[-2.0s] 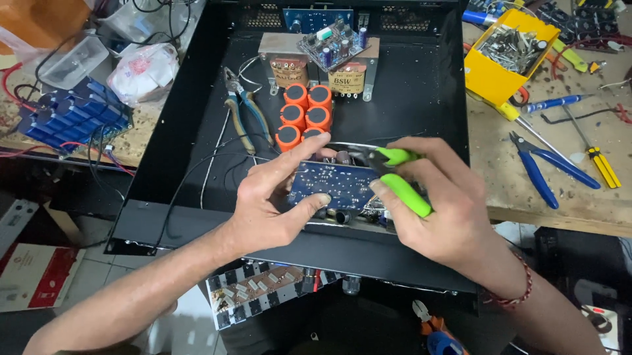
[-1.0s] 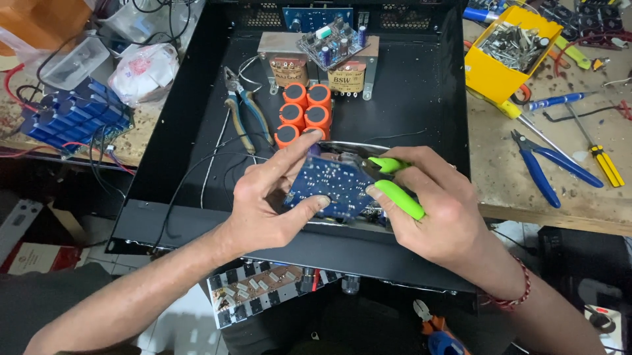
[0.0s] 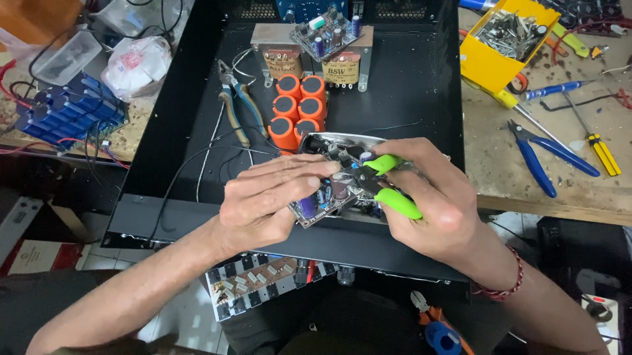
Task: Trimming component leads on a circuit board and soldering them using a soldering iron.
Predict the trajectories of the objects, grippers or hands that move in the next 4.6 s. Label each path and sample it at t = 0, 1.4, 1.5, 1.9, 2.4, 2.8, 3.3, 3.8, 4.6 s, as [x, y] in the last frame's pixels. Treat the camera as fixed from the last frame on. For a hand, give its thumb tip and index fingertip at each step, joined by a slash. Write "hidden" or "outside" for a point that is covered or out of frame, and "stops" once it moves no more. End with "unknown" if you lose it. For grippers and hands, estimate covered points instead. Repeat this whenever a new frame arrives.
blue circuit board: [324, 189] [323, 187] [323, 187] [325, 188] [329, 189] [330, 189] [329, 185] [333, 181] [359, 146]
green-handled flush cutters: [381, 181] [380, 188] [380, 189] [382, 186] [383, 185] [385, 185] [383, 184] [387, 182] [425, 139]
left hand: [299, 182]/[320, 182] [328, 211]/[327, 211] [329, 213]/[326, 208] [318, 199]/[325, 195] [315, 190]/[320, 183] [306, 189]/[317, 172] [299, 181]/[320, 170] [307, 188]/[327, 164] [361, 155]/[375, 97]
right hand: [381, 179]/[392, 180] [378, 181]/[388, 183] [379, 180]/[388, 183] [379, 180]/[390, 182] [381, 179]/[392, 181] [382, 176]/[394, 179] [375, 182]/[388, 179] [381, 175]/[393, 177] [403, 139]/[424, 152]

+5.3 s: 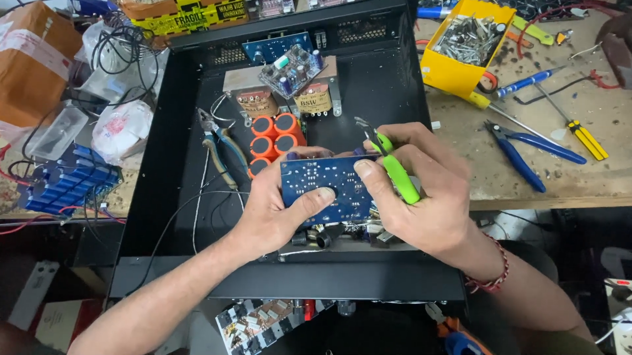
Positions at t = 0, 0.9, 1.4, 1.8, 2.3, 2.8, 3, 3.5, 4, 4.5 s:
blue circuit board: [327, 189] [328, 191] [328, 190] [332, 198] [319, 249] [324, 239] [328, 236] [334, 220] [332, 216] [334, 211]
green-handled flush cutters: [388, 158] [387, 155] [387, 161] [392, 175] [407, 241] [423, 232] [431, 219] [434, 186] [432, 180] [428, 174]
left hand: [329, 195]/[330, 160] [330, 198]/[330, 162] [327, 192]/[331, 157] [332, 211]/[335, 162] [331, 254]/[332, 252] [334, 255]/[339, 248] [340, 254]/[341, 249] [341, 242]/[347, 235] [335, 228]/[346, 218] [340, 212]/[344, 209]
right hand: [364, 163]/[379, 164] [364, 159]/[375, 165] [366, 159]/[379, 178] [371, 180]/[383, 183] [374, 246]/[376, 229] [388, 243]/[390, 237] [400, 236]/[394, 238] [410, 206]/[402, 220] [405, 204]/[393, 216] [404, 196]/[392, 213]

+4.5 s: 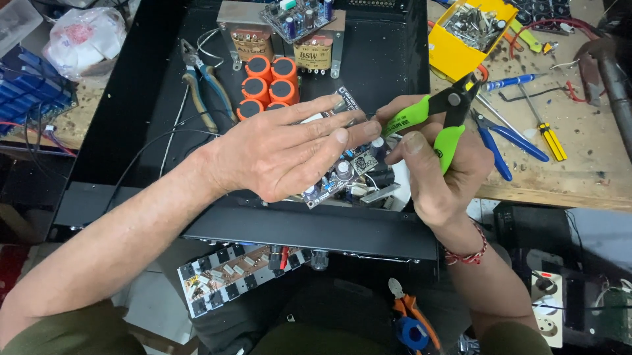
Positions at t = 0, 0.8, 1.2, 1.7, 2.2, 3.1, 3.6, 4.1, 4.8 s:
blue circuit board: [333, 147] [310, 115] [307, 113] [298, 108] [295, 101] [306, 118] [304, 123] [302, 126] [301, 127]
green-handled flush cutters: [434, 119] [364, 221] [353, 228] [353, 230] [354, 223] [363, 221] [366, 226] stops
left hand: [337, 151]/[347, 142] [314, 117]/[323, 98] [311, 132]/[322, 115] [312, 124]/[322, 115] [315, 111]/[321, 103] [322, 125]/[336, 108] [328, 134]/[336, 126] [319, 144]/[329, 125] [314, 151]/[330, 125]
right hand: [409, 136]/[387, 160] [367, 235]/[351, 274] [360, 228]/[346, 279] [360, 214]/[362, 284] [357, 210]/[341, 262] [365, 211]/[365, 273] [363, 219]/[385, 272] [365, 224]/[391, 264] [362, 232]/[397, 269]

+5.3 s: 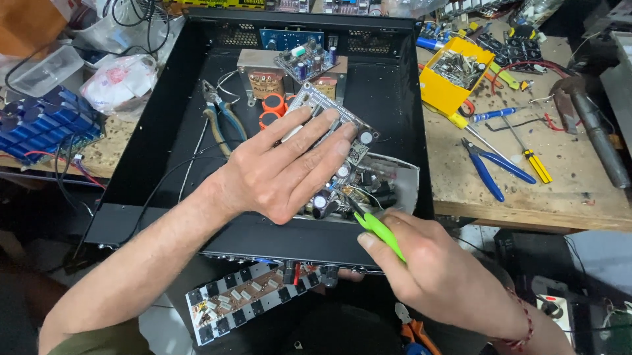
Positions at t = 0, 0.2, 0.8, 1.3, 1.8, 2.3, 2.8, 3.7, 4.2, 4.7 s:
blue circuit board: [320, 149] [319, 149] [314, 152] [309, 152] [317, 131] [329, 145] [333, 159] [335, 164] stops
green-handled flush cutters: [376, 229] [373, 228] [359, 235] [358, 241] [375, 237] [432, 131] [360, 105] [365, 104] [362, 108] [363, 113]
left hand: [335, 162]/[349, 143] [335, 160]/[349, 143] [324, 169]/[330, 167] [321, 146]/[316, 164] [317, 142]/[314, 91] [331, 154]/[343, 121] [336, 167]/[331, 168] [337, 172]/[338, 160] [335, 172]/[339, 160] [337, 172]/[337, 165]
right hand: [366, 241]/[374, 247] [366, 244]/[376, 240] [351, 244]/[373, 257] [347, 257]/[360, 269] [369, 245]/[345, 248] [387, 147]/[396, 116] [348, 133]/[327, 124] [351, 134]/[334, 123] [349, 133]/[331, 125] [354, 139]/[335, 132]

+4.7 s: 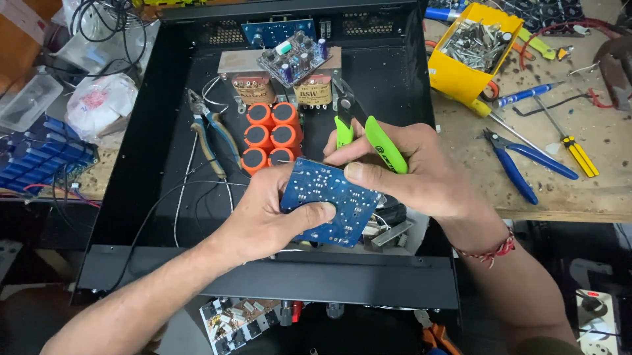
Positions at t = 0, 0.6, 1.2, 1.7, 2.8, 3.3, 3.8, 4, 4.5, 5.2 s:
blue circuit board: [330, 202] [336, 190] [349, 195] [320, 190] [347, 196] stops
green-handled flush cutters: [361, 131] [455, 91] [451, 151] [458, 154] stops
orange-handled soldering iron: hidden hidden hidden hidden [481, 213] [457, 211] stops
left hand: [333, 209]/[335, 196] [335, 195]/[329, 132] [351, 198]/[342, 142] [328, 211]/[317, 141] [346, 200]/[338, 143] [350, 202]/[342, 145] stops
right hand: [350, 172]/[328, 159] [432, 109]/[403, 115] [437, 157]/[465, 149] outside [511, 222]/[510, 200] [470, 225]/[476, 199] [467, 226]/[476, 201] [462, 222]/[477, 202] [468, 217]/[477, 208] [471, 218]/[484, 206]

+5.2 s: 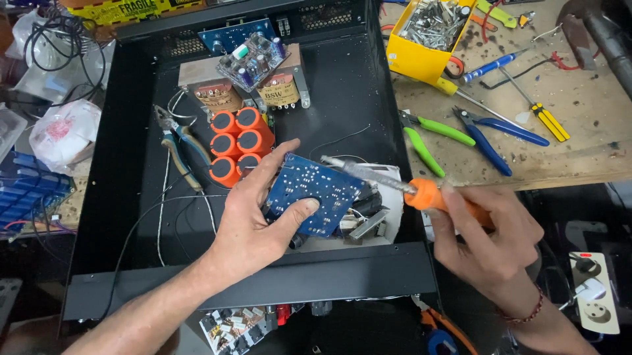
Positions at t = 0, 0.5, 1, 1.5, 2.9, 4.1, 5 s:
orange-handled soldering iron: [424, 194] [421, 199] [420, 198] [420, 197] [430, 196] [425, 202] outside
right hand: [436, 200]/[445, 187] [432, 207]/[439, 193] [431, 203]/[437, 193] [444, 194]/[441, 196] [451, 191]/[449, 198] [446, 199]/[446, 202] outside

